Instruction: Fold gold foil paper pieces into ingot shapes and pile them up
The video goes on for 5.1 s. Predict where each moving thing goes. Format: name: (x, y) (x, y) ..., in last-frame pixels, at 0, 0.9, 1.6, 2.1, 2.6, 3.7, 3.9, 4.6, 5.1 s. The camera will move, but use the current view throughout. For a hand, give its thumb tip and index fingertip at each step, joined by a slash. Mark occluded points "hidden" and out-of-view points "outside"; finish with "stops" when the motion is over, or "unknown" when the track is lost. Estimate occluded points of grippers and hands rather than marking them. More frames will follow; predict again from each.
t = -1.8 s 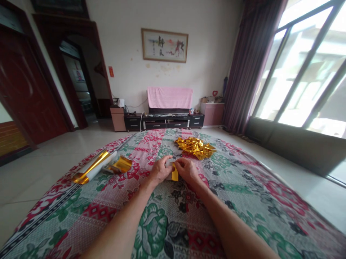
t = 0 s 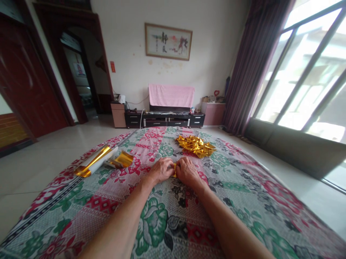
left hand: (173, 170)/(175, 168) (172, 171)/(174, 168) (173, 172)/(174, 169) (173, 172)/(174, 169) (172, 171)/(174, 166) (168, 164)/(170, 165) (169, 164)/(171, 164) (169, 164)/(172, 159) (168, 164)/(170, 159)
right hand: (178, 166)/(178, 166) (178, 173)/(176, 167) (181, 174)/(176, 164) (180, 171)/(178, 168) (178, 170)/(173, 170) (177, 170)/(171, 170) (178, 170)/(173, 171) stops

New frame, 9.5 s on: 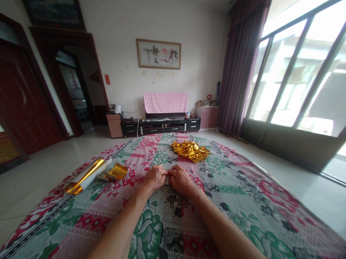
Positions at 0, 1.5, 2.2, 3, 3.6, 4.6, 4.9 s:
right hand: (172, 176)/(168, 177) (171, 172)/(169, 173) (171, 171)/(169, 173) (172, 173)/(168, 172) (171, 184)/(167, 181) (171, 179)/(168, 178) (169, 178)/(168, 177)

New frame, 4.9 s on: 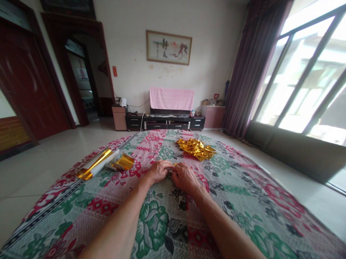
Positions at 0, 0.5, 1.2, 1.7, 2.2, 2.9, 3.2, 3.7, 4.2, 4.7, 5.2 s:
left hand: (166, 170)/(174, 169) (170, 170)/(175, 171) (172, 171)/(175, 172) stops

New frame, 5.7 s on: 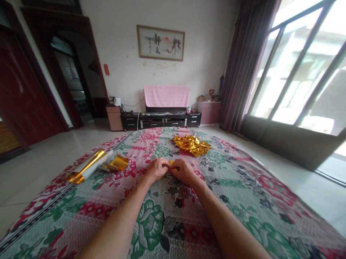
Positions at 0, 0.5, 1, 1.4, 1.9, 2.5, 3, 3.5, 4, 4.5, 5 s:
left hand: (166, 167)/(170, 168) (162, 166)/(169, 166) (166, 167)/(171, 165) (168, 167)/(171, 166) (170, 170)/(172, 167) (166, 167)/(167, 168) (167, 166)/(171, 161) (167, 167)/(171, 168) stops
right hand: (172, 170)/(169, 170) (172, 170)/(169, 171) (172, 170)/(169, 171) (174, 168)/(170, 170) (175, 166)/(171, 164) (176, 167)/(173, 168) (175, 167)/(173, 167) (176, 169)/(170, 171) (179, 173)/(170, 172) (179, 171)/(171, 170) (177, 170)/(170, 171)

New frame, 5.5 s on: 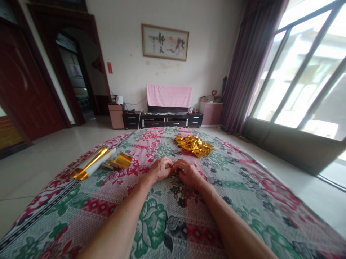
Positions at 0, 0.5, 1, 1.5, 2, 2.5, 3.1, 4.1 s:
right hand: (183, 174)/(173, 173) (179, 172)/(173, 173) (176, 169)/(172, 169) stops

